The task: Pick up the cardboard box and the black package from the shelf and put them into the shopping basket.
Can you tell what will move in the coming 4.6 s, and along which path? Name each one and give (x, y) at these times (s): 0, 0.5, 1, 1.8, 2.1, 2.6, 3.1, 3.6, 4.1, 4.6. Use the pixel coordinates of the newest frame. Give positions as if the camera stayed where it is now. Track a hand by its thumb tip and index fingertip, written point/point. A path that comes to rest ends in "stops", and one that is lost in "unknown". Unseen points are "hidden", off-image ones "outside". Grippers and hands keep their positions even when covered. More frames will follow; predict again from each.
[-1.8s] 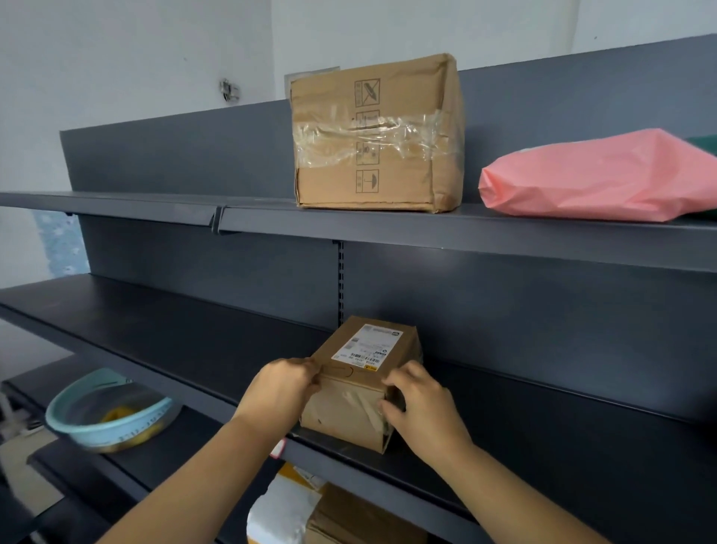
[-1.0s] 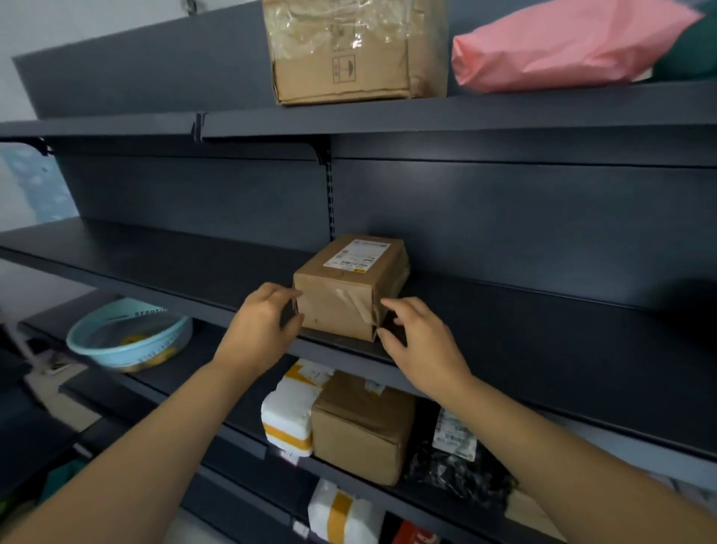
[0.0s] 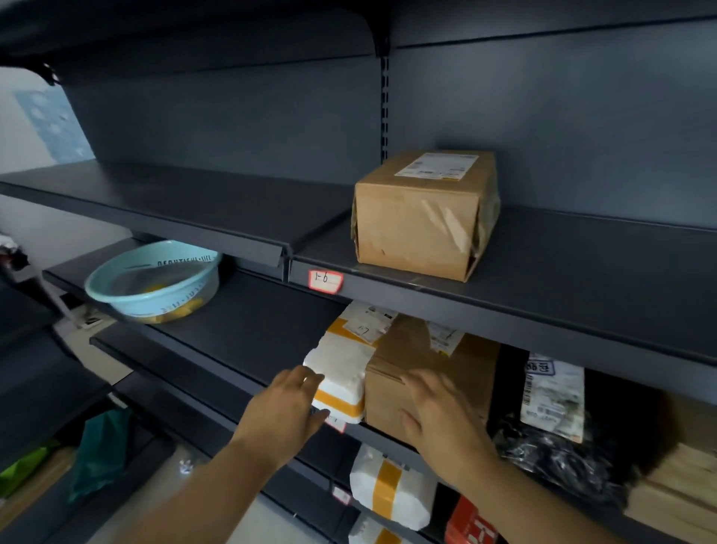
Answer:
white foam box with yellow tape: (347, 357) (353, 345) (339, 371) (344, 368) (347, 356) (358, 345) (346, 343) stops
large brown cardboard box: (428, 370) (428, 370) (428, 370) (428, 370) (428, 370) (428, 370) (434, 379) (432, 381) (432, 381) (427, 391)
left hand: (333, 401)/(327, 361) (367, 398)/(347, 347) (348, 440)/(327, 376) (348, 429)/(327, 366) (343, 409)/(328, 350) (368, 393)/(347, 334) (394, 359)/(384, 348) (391, 382)/(381, 340) (384, 397)/(377, 353) (395, 389)/(381, 348)
right hand: (397, 406)/(398, 366) (416, 439)/(408, 387) (427, 416)/(409, 363) (435, 412)/(414, 370) (448, 427)/(447, 400) (454, 423)/(458, 393) (467, 397)/(498, 369) (460, 421)/(492, 391) (465, 442)/(492, 410) (460, 416)/(486, 394)

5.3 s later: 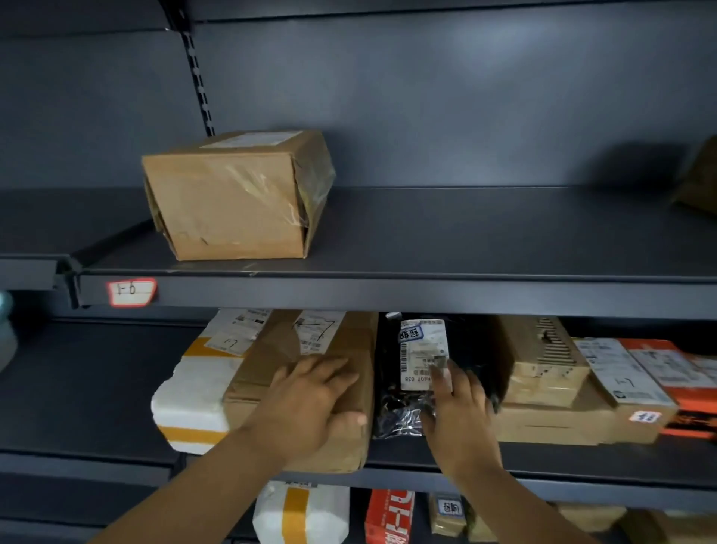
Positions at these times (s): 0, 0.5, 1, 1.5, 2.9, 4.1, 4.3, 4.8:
large brown cardboard box: (305, 387) (305, 381) (295, 370) (295, 370) hidden hidden hidden hidden
black plastic package with white label: (426, 374) (431, 385) (506, 442) hidden hidden hidden hidden hidden
left hand: (359, 414)/(362, 360) (385, 418)/(369, 361) (443, 419)/(427, 362) unknown
right hand: (418, 401)/(433, 354) (474, 419)/(450, 385) (599, 513)/(575, 489) unknown

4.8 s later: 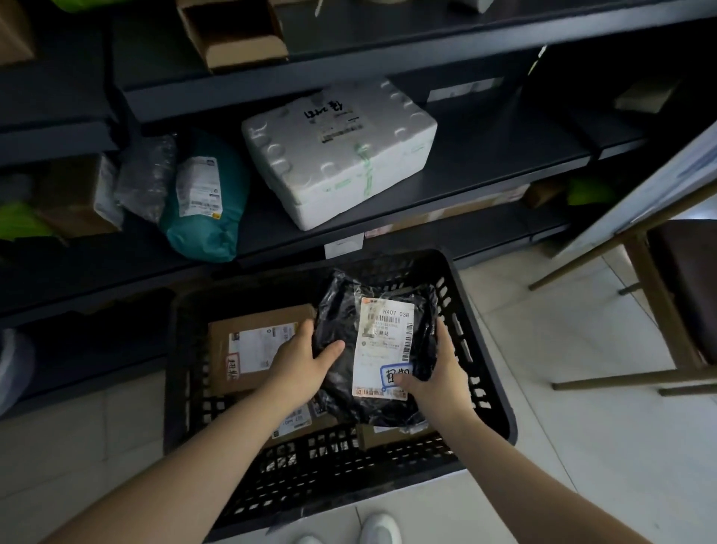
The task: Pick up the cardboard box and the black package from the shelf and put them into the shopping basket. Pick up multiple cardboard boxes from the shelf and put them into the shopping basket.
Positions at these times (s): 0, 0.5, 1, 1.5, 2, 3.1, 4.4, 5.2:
black plastic package with white label: (376, 348) (381, 361) (362, 340) (365, 341) (371, 350) (371, 350) hidden hidden
left hand: (343, 339)/(311, 314) (311, 364)/(303, 325) (287, 364)/(301, 330) (265, 379)/(283, 337) (161, 355)/(179, 260) unknown
right hand: (398, 377)/(438, 316) (414, 369)/(431, 322) (387, 349)/(401, 303) (381, 354)/(404, 296) (390, 291)/(400, 195) unknown

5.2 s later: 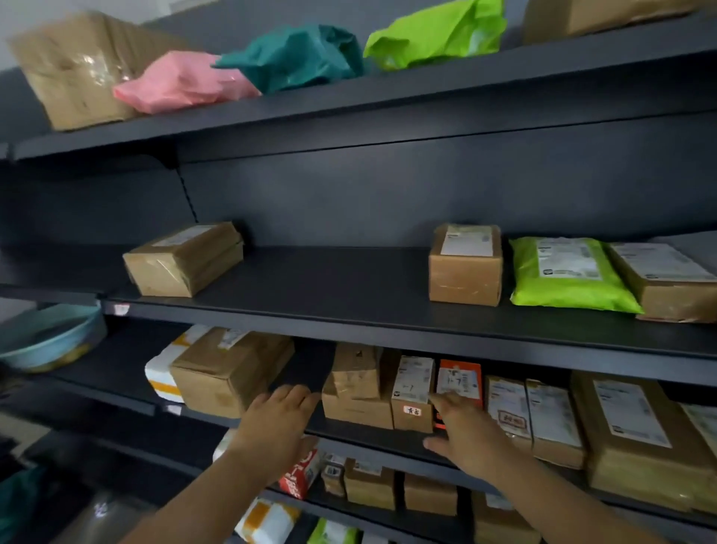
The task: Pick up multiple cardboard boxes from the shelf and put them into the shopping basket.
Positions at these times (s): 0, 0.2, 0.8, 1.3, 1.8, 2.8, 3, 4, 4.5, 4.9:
small cardboard box with red-stamped label: (356, 370) (356, 370) (350, 369) (329, 392) (301, 396) (275, 375) (273, 373) (272, 376) (296, 372) (309, 377)
flat cardboard box with headphone drawing: (358, 406) (358, 406) (358, 406) (358, 406) (358, 406) (358, 383) (354, 392) (335, 382) (338, 387) (338, 387)
left hand: (309, 481)/(313, 424) (319, 428)/(319, 383) (280, 431)/(295, 396) (320, 388)/(312, 370) (305, 417)/(286, 377) (274, 375)/(263, 364) (272, 371)/(260, 358) (268, 376)/(259, 362) (289, 375)/(282, 356) (301, 381)/(294, 361)
right hand: (420, 437)/(423, 386) (388, 422)/(401, 375) (329, 375)/(378, 350) (318, 447)/(347, 384) (316, 448)/(312, 399) (345, 407)/(349, 372) (341, 460)/(342, 417) (334, 448)/(329, 406) (386, 401)/(418, 377) (384, 397)/(426, 376)

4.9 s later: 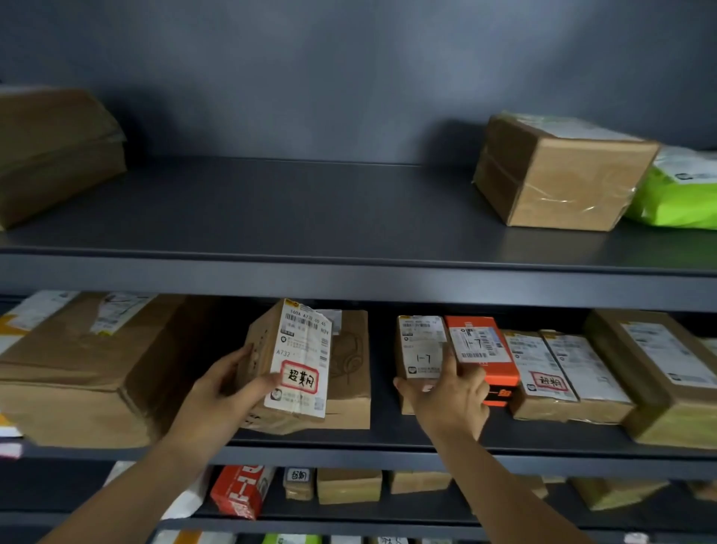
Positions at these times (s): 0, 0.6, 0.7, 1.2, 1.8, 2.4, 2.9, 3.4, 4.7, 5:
small cardboard box with red-stamped label: (287, 365) (293, 366) (302, 371) (443, 423) hidden hidden hidden hidden hidden hidden
narrow cardboard box labeled 1-7: (422, 359) (406, 374) (404, 372) (385, 348) (385, 348) hidden hidden hidden hidden hidden
left hand: (278, 375)/(254, 342) (288, 375)/(259, 341) (295, 382)/(270, 346) (466, 472)/(402, 372) unknown
right hand: (397, 376)/(449, 341) (386, 393)/(424, 355) (386, 391)/(421, 354) (451, 452)/(450, 416) unknown

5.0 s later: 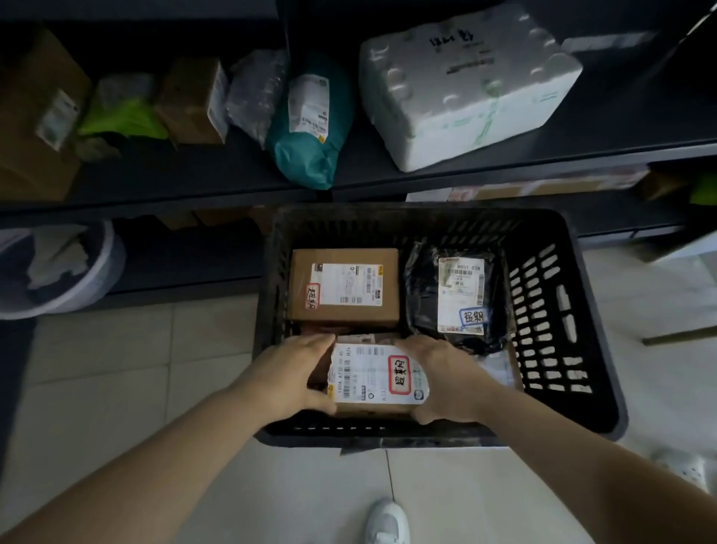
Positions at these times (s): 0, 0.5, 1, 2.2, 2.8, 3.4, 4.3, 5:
small cardboard box with red-stamped label: (375, 378) (380, 369) (361, 383) (446, 375) (438, 375) (345, 375) (334, 378) (338, 380)
left hand: (341, 401)/(339, 325) (313, 363)/(326, 352) (288, 371)/(306, 356) (333, 365)/(374, 332) (298, 375)/(329, 337) (303, 330)/(313, 322) (317, 391)/(345, 346) (321, 404)/(341, 345)
right hand: (411, 413)/(391, 333) (410, 394)/(392, 326) (394, 406)/(374, 334) (469, 405)/(457, 335) (459, 406)/(448, 333) (370, 395)/(356, 332) (397, 365)/(395, 374) (375, 352)/(368, 358)

